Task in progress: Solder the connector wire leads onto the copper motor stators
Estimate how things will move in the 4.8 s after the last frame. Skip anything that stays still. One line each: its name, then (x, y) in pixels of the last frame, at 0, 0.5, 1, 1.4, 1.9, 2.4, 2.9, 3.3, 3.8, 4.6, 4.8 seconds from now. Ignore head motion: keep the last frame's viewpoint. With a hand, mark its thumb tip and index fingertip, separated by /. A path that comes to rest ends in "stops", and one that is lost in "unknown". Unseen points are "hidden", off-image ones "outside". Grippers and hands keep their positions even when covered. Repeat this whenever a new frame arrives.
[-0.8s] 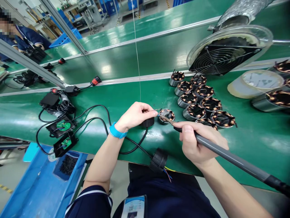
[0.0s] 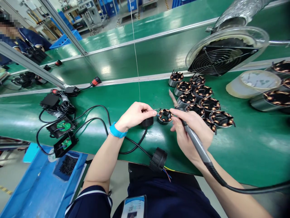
gray soldering iron: (190, 133) (178, 126) (173, 121) (172, 119) (176, 119) stops
black connector cap with cable and leads: (147, 122) (146, 121) (140, 121) (136, 121) (140, 121) (142, 122) (141, 119) (142, 120) (141, 119) hidden hidden
thin silver solder wire: (137, 67) (134, 54) (130, 43) (121, 33) (147, 43) (136, 53) (131, 48) (133, 49) (129, 47) (172, 41) (169, 42)
left hand: (162, 114)/(155, 117) (160, 113)/(154, 117) (153, 117)/(149, 117) (149, 118)/(144, 114) (171, 112)/(156, 112) (162, 111)/(150, 115) (159, 116)/(152, 115) (159, 116)/(147, 114) (158, 114)/(148, 112) (159, 119)/(154, 118) (159, 120)/(154, 118)
right hand: (174, 118)/(170, 112) (163, 120)/(162, 110) (162, 119)/(161, 108) (163, 118)/(161, 107) (162, 118)/(165, 106) stops

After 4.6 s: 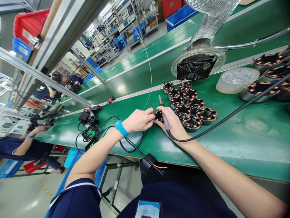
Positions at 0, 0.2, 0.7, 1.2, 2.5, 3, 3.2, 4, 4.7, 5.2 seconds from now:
gray soldering iron: (164, 118) (165, 118) (165, 118) (164, 118) (170, 122) (169, 122) (169, 123) (173, 121) (172, 122) (175, 121)
thin silver solder wire: (150, 70) (149, 70) (148, 71) (145, 72) (147, 74) (148, 75) (149, 76) (153, 74) stops
left hand: (153, 120)/(151, 120) (154, 121)/(151, 120) (152, 120)/(147, 122) (153, 119)/(149, 121) (152, 117)/(152, 119) (151, 119)/(152, 119) (151, 119)/(153, 120) (153, 117)/(151, 118) (155, 118)/(153, 118) (156, 117)/(155, 114)
right hand: (157, 119)/(156, 110) (157, 119)/(156, 110) (157, 119)/(156, 110) (157, 119)/(156, 110) (160, 115)/(156, 110) (160, 116)/(154, 111) (160, 117)/(154, 112) (161, 116)/(160, 108) (161, 116)/(159, 110) (164, 116)/(163, 108)

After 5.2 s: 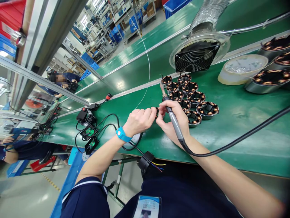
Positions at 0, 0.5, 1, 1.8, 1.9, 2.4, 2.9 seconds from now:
gray soldering iron: (173, 118) (177, 117) (165, 118) (164, 119) (166, 119) (208, 135) (200, 137)
copper-wound motor stator: (159, 113) (156, 113) (155, 113) (153, 108) (149, 102) (144, 89) (144, 89)
copper-wound motor stator: (194, 118) (194, 118) (194, 118) (194, 118) (194, 118) (187, 119) (188, 120)
black connector cap with cable and leads: hidden (138, 120) (138, 121) (137, 111) (134, 105) (132, 101) (132, 101)
thin silver solder wire: (150, 67) (128, 77) (125, 79) (128, 72) (129, 69) (118, 87) (133, 87)
left hand: (153, 114)/(153, 111) (145, 106)/(145, 110) (147, 110)/(144, 116) (145, 101)/(143, 106) (143, 95)/(141, 100) (135, 111)/(140, 125) (161, 172)/(153, 174)
right hand: (161, 113)/(159, 105) (163, 110)/(164, 102) (157, 115)/(153, 108) (157, 114)/(152, 109) (159, 114)/(153, 109) (191, 127)/(188, 115) (185, 129)/(182, 120)

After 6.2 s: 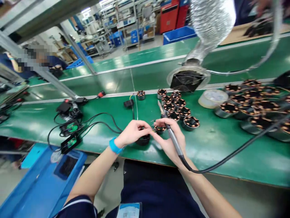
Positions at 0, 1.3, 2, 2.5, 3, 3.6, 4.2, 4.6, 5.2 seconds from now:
gray soldering iron: (171, 134) (169, 130) (186, 132) (187, 133) (189, 133) (188, 133) (165, 134) (165, 136) (193, 139)
black connector cap with cable and leads: (143, 138) (141, 135) (140, 133) (140, 133) (140, 133) (140, 133) (142, 135) (141, 137) (141, 138)
thin silver solder wire: (135, 91) (129, 86) (127, 86) (127, 87) (128, 88) (128, 88) (130, 88) (130, 89) (131, 90)
left hand: (153, 131)/(151, 133) (151, 126)/(150, 128) (149, 123)/(148, 125) (150, 123)/(148, 125) (150, 123)/(148, 126) (150, 123)/(149, 126) (151, 126)/(151, 130) (154, 127)/(151, 131) (152, 129)/(149, 132)
right hand: (152, 130)/(157, 122) (156, 124)/(155, 119) (167, 125)/(162, 128) (168, 126)/(163, 128) (170, 125)/(165, 128) (170, 124)/(164, 125) (154, 125)/(149, 121) (154, 128)/(149, 125) (179, 128)/(167, 132)

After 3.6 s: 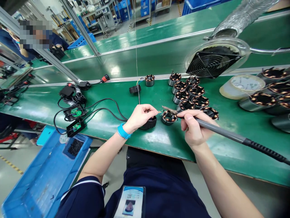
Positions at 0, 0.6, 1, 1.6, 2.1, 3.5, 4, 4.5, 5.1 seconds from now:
gray soldering iron: (208, 126) (177, 125) (176, 127) (213, 133) (211, 133) (178, 126) (182, 128) (180, 131) (184, 125)
thin silver solder wire: (137, 68) (139, 68) (139, 70) (140, 71) (140, 72) (142, 70) stops
left hand: (160, 112)/(157, 115) (161, 115)/(160, 119) (163, 117)/(159, 121) (161, 118)/(157, 121) (160, 117)/(157, 120) (162, 116)/(159, 120) (167, 124)/(161, 123) (166, 120)/(160, 123) (166, 118)/(160, 119)
right hand: (185, 114)/(177, 115) (165, 115)/(159, 110) (164, 117)/(159, 113) (196, 120)/(179, 122) (193, 120)/(176, 124) (165, 117)/(161, 110) (168, 119)/(165, 112) (167, 120)/(164, 115) (170, 114)/(171, 107)

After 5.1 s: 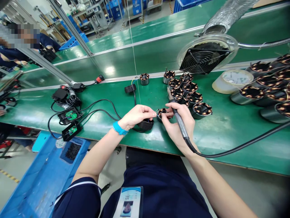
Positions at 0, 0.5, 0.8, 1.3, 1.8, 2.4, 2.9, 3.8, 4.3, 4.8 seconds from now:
gray soldering iron: (179, 122) (211, 140) (204, 140) (207, 140) (208, 138) (175, 122) (182, 126) stops
copper-wound motor stator: (163, 114) (164, 115) (164, 115) (164, 115) (164, 115) (165, 115) (171, 118) (172, 118) stops
thin silver solder wire: (135, 68) (137, 69) (137, 69) (137, 69) (137, 70) (137, 68) (144, 57) (142, 55) (146, 56) (144, 59)
left hand: (161, 116)/(156, 118) (161, 116)/(156, 118) (162, 116)/(155, 119) (161, 115)/(156, 118) (162, 115)/(156, 118) (161, 115)/(155, 118) (157, 118)/(155, 114) (167, 116)/(158, 118) (166, 118)/(156, 120) (175, 120)/(159, 121)
right hand: (166, 112)/(166, 105) (190, 121)/(180, 121) (185, 124)/(175, 127) (187, 123)/(176, 126) (190, 120)/(179, 120) (162, 118)/(164, 105) (168, 121)/(169, 111) (169, 122)/(172, 110) stops

